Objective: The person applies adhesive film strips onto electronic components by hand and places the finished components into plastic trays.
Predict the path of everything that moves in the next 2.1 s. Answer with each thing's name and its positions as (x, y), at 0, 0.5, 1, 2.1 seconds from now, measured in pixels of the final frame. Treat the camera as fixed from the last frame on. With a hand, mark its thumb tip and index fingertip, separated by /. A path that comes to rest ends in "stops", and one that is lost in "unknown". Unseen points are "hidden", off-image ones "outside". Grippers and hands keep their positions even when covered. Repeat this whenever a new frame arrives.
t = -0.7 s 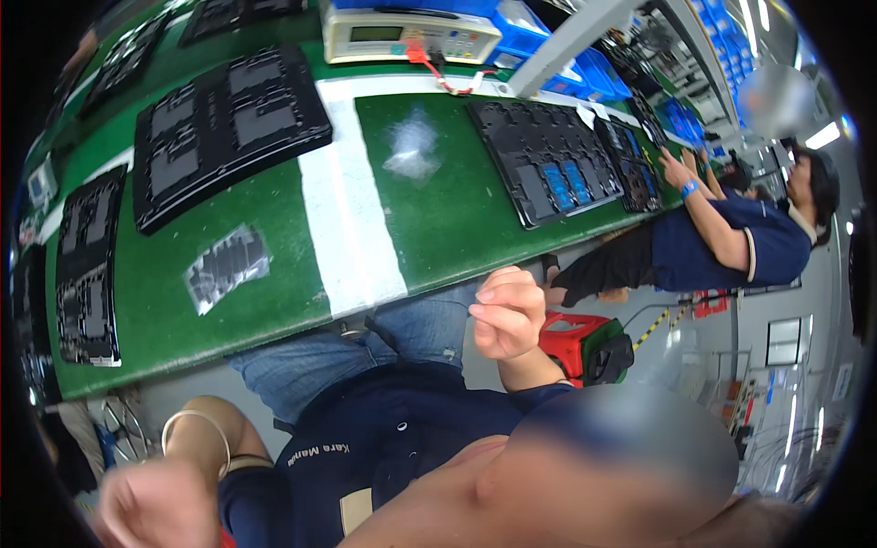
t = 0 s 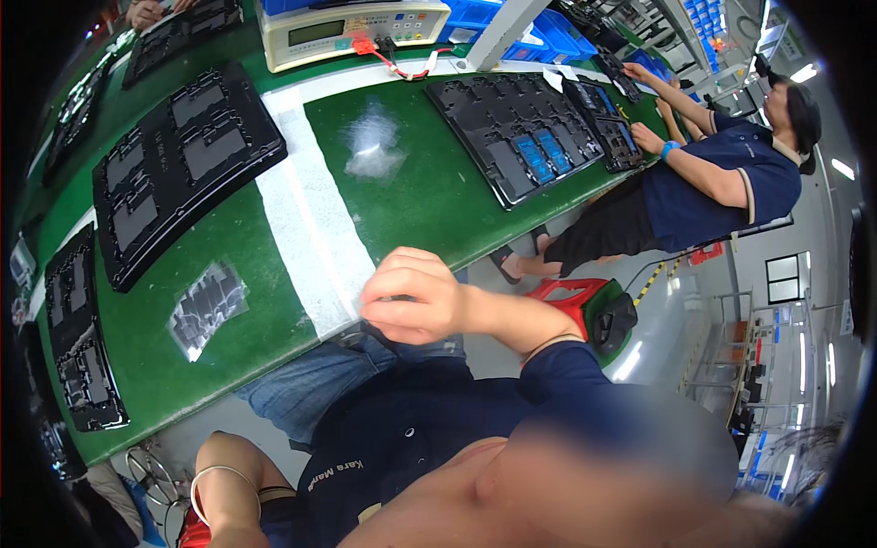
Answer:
right hand: (374, 316)/(370, 313) (288, 298)/(288, 290) (309, 333)/(304, 325) (308, 317)/(303, 310)

